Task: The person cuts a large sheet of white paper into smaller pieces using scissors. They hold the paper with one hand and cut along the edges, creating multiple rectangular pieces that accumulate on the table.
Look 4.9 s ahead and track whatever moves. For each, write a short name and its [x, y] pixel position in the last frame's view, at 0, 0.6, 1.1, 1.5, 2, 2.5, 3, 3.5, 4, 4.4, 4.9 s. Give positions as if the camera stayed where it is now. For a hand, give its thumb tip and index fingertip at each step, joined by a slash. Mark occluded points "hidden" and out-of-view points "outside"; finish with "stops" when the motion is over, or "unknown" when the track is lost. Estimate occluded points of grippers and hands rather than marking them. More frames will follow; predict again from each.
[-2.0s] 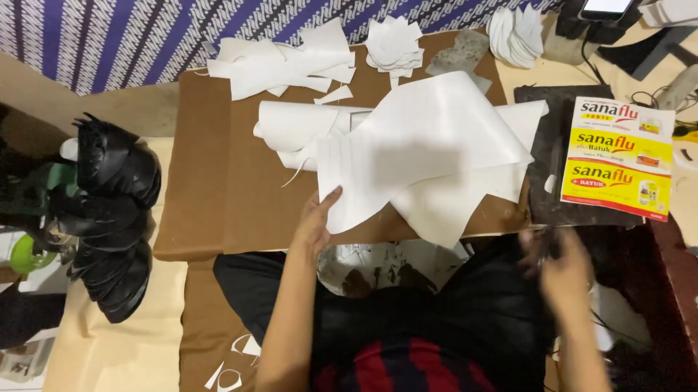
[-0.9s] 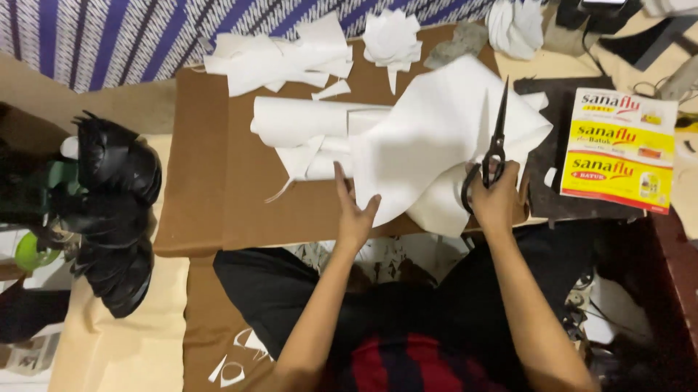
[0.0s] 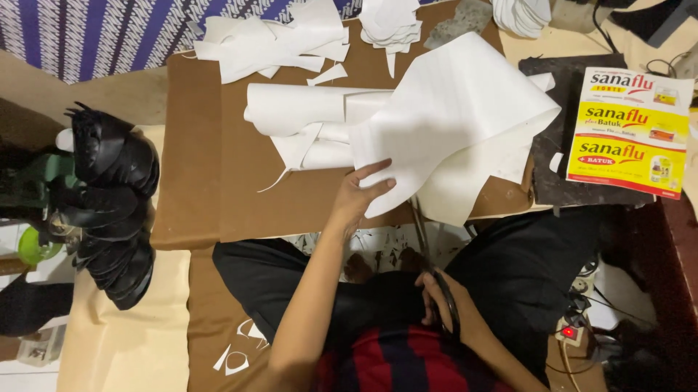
large black scissors: [429, 265] [417, 246] [417, 245] [416, 245] [415, 245] [416, 249] [412, 247] [409, 244] [409, 252] [404, 230] [402, 230]
large white paper sheet: [453, 125] [448, 132] [450, 132] [450, 132] [450, 133] [448, 133] [447, 144] [442, 146] [441, 152] stops
left hand: [394, 181]/[391, 162] [390, 203]/[383, 177] [390, 203]/[384, 177] [391, 206]/[380, 178] [392, 207]/[381, 179] [389, 207]/[383, 180] [387, 197]/[379, 171] [387, 206]/[373, 178] [378, 189]/[368, 162] [381, 197]/[369, 166] [380, 197]/[369, 168]
right hand: [423, 274]/[415, 289] [411, 258]/[406, 278] [414, 257]/[403, 276] [415, 256]/[404, 272] [412, 254]/[408, 286] [408, 256]/[412, 286] [405, 260]/[406, 284] [401, 250]/[405, 286] [402, 260]/[407, 294] [400, 236]/[402, 270] [391, 237]/[404, 269]

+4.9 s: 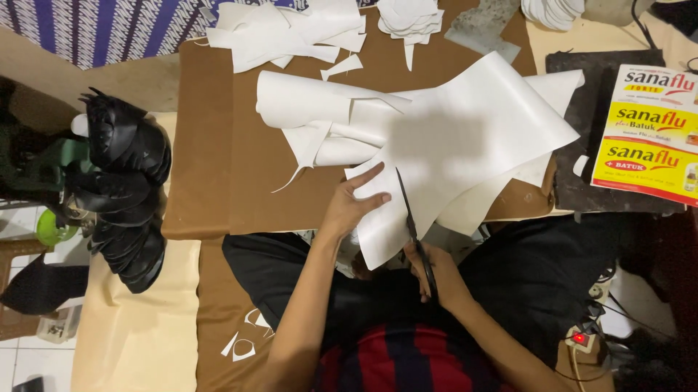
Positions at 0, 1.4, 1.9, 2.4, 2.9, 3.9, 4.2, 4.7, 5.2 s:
large black scissors: [413, 232] [410, 200] [466, 167] [476, 183] [488, 218] [435, 251] [437, 252] [427, 253] [428, 249]
large white paper sheet: [457, 154] [459, 148] [479, 143] [479, 143] [481, 142] [457, 154] stops
cut white paper piece: hidden hidden [395, 175] [427, 47] [417, 83] stops
left hand: [392, 197]/[381, 166] [388, 195]/[371, 159] [379, 145]/[374, 146] [397, 46]/[397, 42] [443, 184]/[424, 196] [383, 188]/[392, 175] [389, 178]/[396, 170] [400, 202]/[398, 170] [400, 202]/[397, 171]
right hand: [401, 239]/[413, 272] [400, 204]/[410, 238] [443, 183]/[443, 197] [461, 200]/[446, 216] [474, 235]/[459, 235] [431, 263]/[426, 286] [433, 265]/[425, 284] [424, 271]/[414, 284] [427, 269]/[414, 281]

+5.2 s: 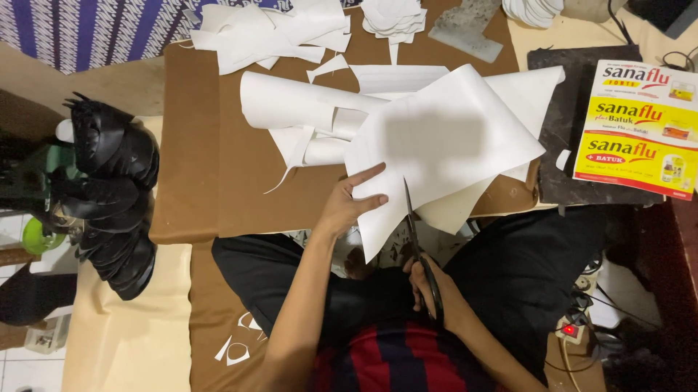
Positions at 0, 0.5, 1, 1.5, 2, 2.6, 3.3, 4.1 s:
large black scissors: [417, 244] [416, 249] [414, 248] [412, 243] [407, 240] [404, 236] [400, 217] [395, 199]
large white paper sheet: [443, 150] [443, 150] [442, 160] [442, 162] [441, 161] [439, 165] [436, 162] [439, 158]
left hand: [387, 198]/[383, 167] [386, 200]/[383, 169] [387, 190]/[380, 160] [385, 196]/[378, 166] [375, 182]/[369, 155] [378, 192]/[365, 162] stops
right hand: [415, 263]/[404, 277] [409, 264]/[412, 287] [411, 272]/[406, 280] [405, 256]/[406, 280] [402, 255]/[407, 278] [395, 243]/[406, 279] [393, 225]/[401, 253] [385, 204]/[395, 233]

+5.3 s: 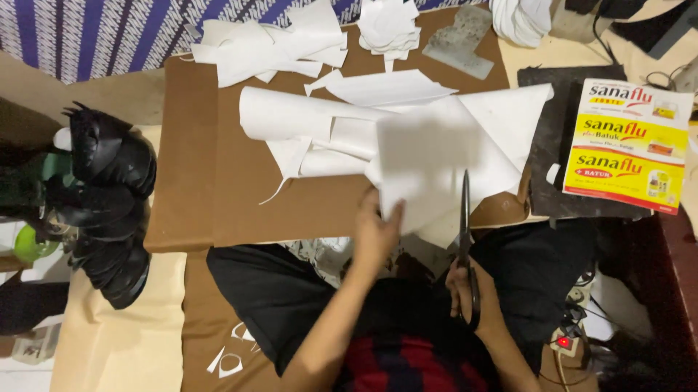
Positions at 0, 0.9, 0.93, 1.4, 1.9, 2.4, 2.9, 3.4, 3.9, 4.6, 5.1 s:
large black scissors: [465, 242] [421, 276] [420, 273] [415, 271] [414, 277] [408, 258] [407, 259] [407, 246] [405, 227] [398, 207] [422, 202]
large white paper sheet: [438, 169] [429, 173] [429, 172] [427, 172] [427, 176] [425, 181] [423, 181] [423, 187] [425, 186] [425, 185] [442, 174]
cut white paper piece: hidden hidden hidden hidden hidden hidden hidden hidden hidden [369, 210] [375, 193]
left hand: [399, 202]/[392, 190] [390, 213]/[380, 183] [390, 214]/[381, 184] [391, 219]/[382, 190] [386, 210]/[380, 187] [385, 213]/[376, 184] [379, 194]/[372, 167] [382, 207]/[367, 176] [385, 212]/[370, 180] [386, 216]/[372, 182] [367, 186]/[362, 160]
right hand: [454, 266]/[450, 280] [423, 295]/[405, 309] [421, 293]/[404, 308] [412, 291]/[409, 314] [407, 292]/[410, 318] [407, 277]/[406, 303] [401, 274]/[402, 299] [398, 255]/[401, 291] [401, 230]/[400, 266] [392, 208]/[392, 236] [420, 215]/[410, 233]

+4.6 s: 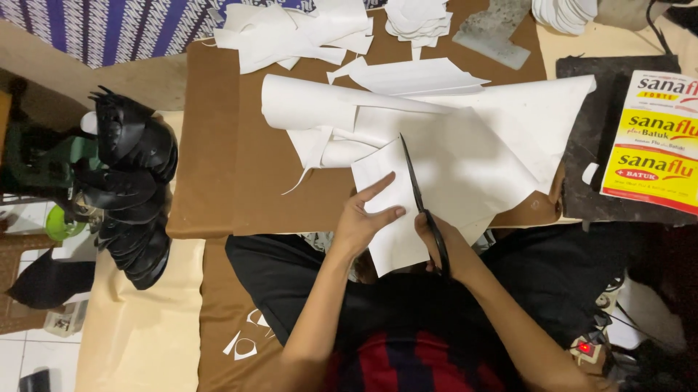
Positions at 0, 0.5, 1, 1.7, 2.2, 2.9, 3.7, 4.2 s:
large black scissors: [420, 204] [445, 199] [484, 210] [465, 260] [454, 287] [450, 267] [444, 255] [441, 254]
large white paper sheet: [450, 183] [469, 172] [469, 172] [435, 168] [449, 168] [450, 174] [448, 179] [445, 181]
cut white paper piece: [390, 207] [398, 190] [421, 71] [422, 77] stops
left hand: [408, 213]/[394, 177] [389, 182]/[385, 154] [420, 72]/[409, 64] [372, 175]/[369, 176] [419, 200]/[415, 173] [425, 216]/[419, 188] [423, 212]/[416, 185] [413, 207]/[413, 188]
right hand: [415, 206]/[412, 233] [442, 213]/[430, 230] [481, 224]/[465, 253] [458, 282]/[455, 299] [461, 305]/[433, 316] [442, 287]/[437, 309] [445, 273]/[438, 299] [431, 268]/[430, 295]

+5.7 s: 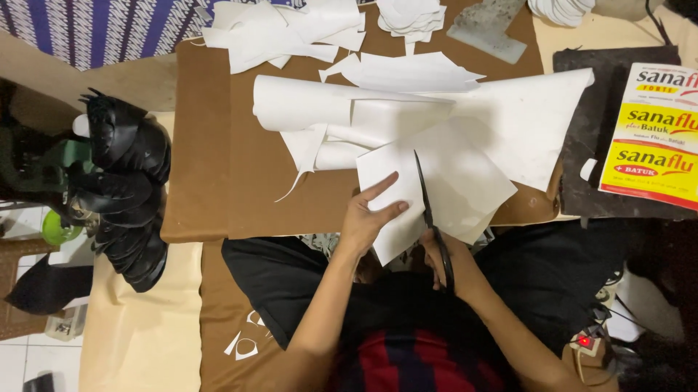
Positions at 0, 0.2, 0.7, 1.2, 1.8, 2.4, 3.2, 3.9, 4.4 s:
large black scissors: [429, 218] [431, 216] [428, 200] [476, 197] [522, 182] [497, 213] [618, 153] [546, 215] [465, 285]
large white paper sheet: [440, 187] [439, 187] [448, 183] [456, 173] [451, 180] [411, 204] [486, 184] [480, 140] [490, 137]
cut white paper piece: hidden hidden [391, 198] [403, 138] [413, 69] stops
left hand: [411, 207]/[396, 177] [411, 206]/[395, 177] [412, 207]/[397, 176] [404, 150]/[396, 107] [443, 183]/[406, 171] [396, 200]/[397, 191] [414, 148]/[428, 138] [414, 189]/[418, 150] [420, 189]/[424, 160]
right hand: [421, 224]/[424, 259] [423, 221]/[427, 259] [418, 207]/[422, 240] [467, 220]/[457, 240] [490, 197]/[511, 198] [472, 213]/[476, 220] [682, 170]/[589, 122] [529, 222]/[531, 215] [466, 297]/[440, 304]

